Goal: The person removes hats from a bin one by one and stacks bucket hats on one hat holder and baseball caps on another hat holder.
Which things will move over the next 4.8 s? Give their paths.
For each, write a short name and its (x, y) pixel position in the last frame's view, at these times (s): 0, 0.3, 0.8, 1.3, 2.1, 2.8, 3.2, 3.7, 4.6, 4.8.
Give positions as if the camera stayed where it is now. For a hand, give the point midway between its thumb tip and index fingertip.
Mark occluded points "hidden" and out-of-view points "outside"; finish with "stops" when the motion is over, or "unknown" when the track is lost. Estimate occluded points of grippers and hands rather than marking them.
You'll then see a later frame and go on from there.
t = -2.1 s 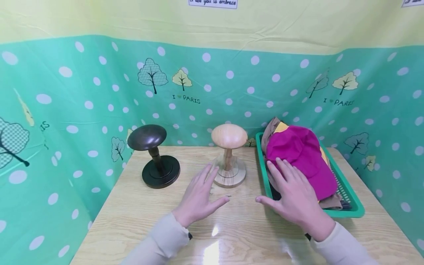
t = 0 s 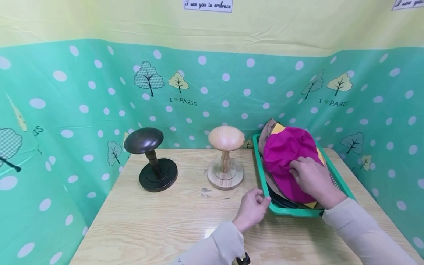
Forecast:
magenta baseball cap: (290, 157) (290, 157) (288, 157) (285, 153) (279, 162) (281, 168) (281, 169) (270, 159) (229, 140) (226, 140)
left hand: (267, 198) (267, 198) (268, 198) (266, 195) (266, 184) (260, 180) (258, 180) (243, 163) (203, 143) (198, 146)
right hand: (289, 172) (291, 171) (293, 164) (293, 157) (283, 171) (305, 178) (304, 180) (290, 169) (246, 148) (240, 151)

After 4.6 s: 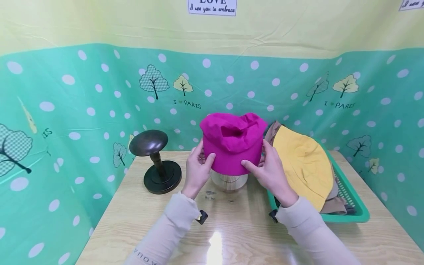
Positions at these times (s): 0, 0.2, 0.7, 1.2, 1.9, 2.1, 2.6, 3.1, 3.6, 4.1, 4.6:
magenta baseball cap: (233, 142) (229, 143) (228, 149) (227, 160) stops
left hand: (206, 145) (202, 148) (204, 158) (204, 170) (203, 174) (203, 175) (206, 182) (218, 187) (233, 186) (252, 191) (263, 194)
right hand: (249, 150) (244, 153) (241, 164) (239, 176) (240, 179) (240, 181) (241, 192) (245, 204) (264, 195) (278, 182) (279, 171)

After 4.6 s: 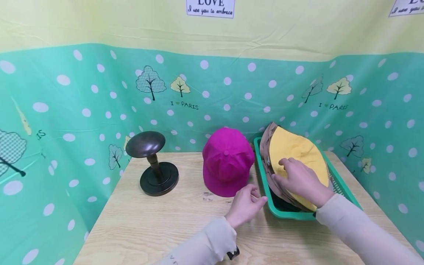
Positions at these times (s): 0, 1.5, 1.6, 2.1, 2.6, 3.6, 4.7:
yellow bucket hat: (299, 162) (300, 161) (300, 159) (294, 155) (284, 163) (283, 168) (305, 166)
left hand: (262, 194) (267, 196) (267, 197) (267, 196) (265, 183) (268, 182) (261, 183)
right hand: (276, 171) (283, 173) (287, 172) (291, 170) (280, 178) (287, 169) (354, 147)

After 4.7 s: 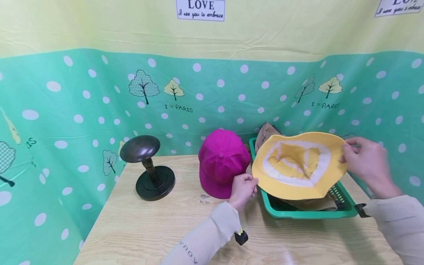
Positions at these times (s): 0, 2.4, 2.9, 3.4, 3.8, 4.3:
yellow bucket hat: (298, 165) (295, 171) (290, 165) (265, 161) (244, 161) (215, 163)
left hand: (256, 183) (253, 171) (249, 162) (227, 155) (209, 154) (177, 154)
right hand: (346, 145) (334, 157) (328, 156) (299, 154) (277, 154) (251, 153)

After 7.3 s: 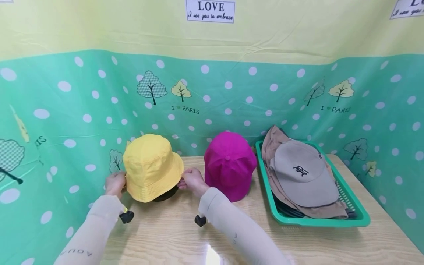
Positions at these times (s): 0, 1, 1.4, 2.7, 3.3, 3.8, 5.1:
right hand: (179, 176) (210, 169) (240, 160) (290, 159) (302, 157) (306, 151) (323, 142)

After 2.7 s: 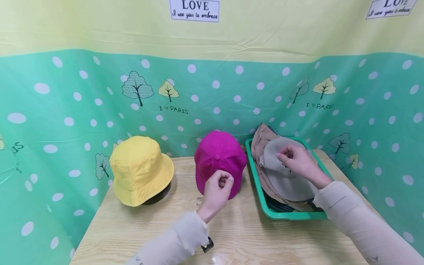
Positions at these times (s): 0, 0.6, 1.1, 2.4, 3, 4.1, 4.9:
gray baseball cap with black letter logo: (288, 169) (288, 169) (290, 168) (291, 160) (288, 177) (269, 152) (218, 138)
left hand: (231, 180) (252, 195) (260, 199) (256, 180) (264, 184) (240, 152) (191, 140)
right hand: (278, 156) (289, 153) (294, 148) (308, 138) (305, 153) (291, 146) (243, 131)

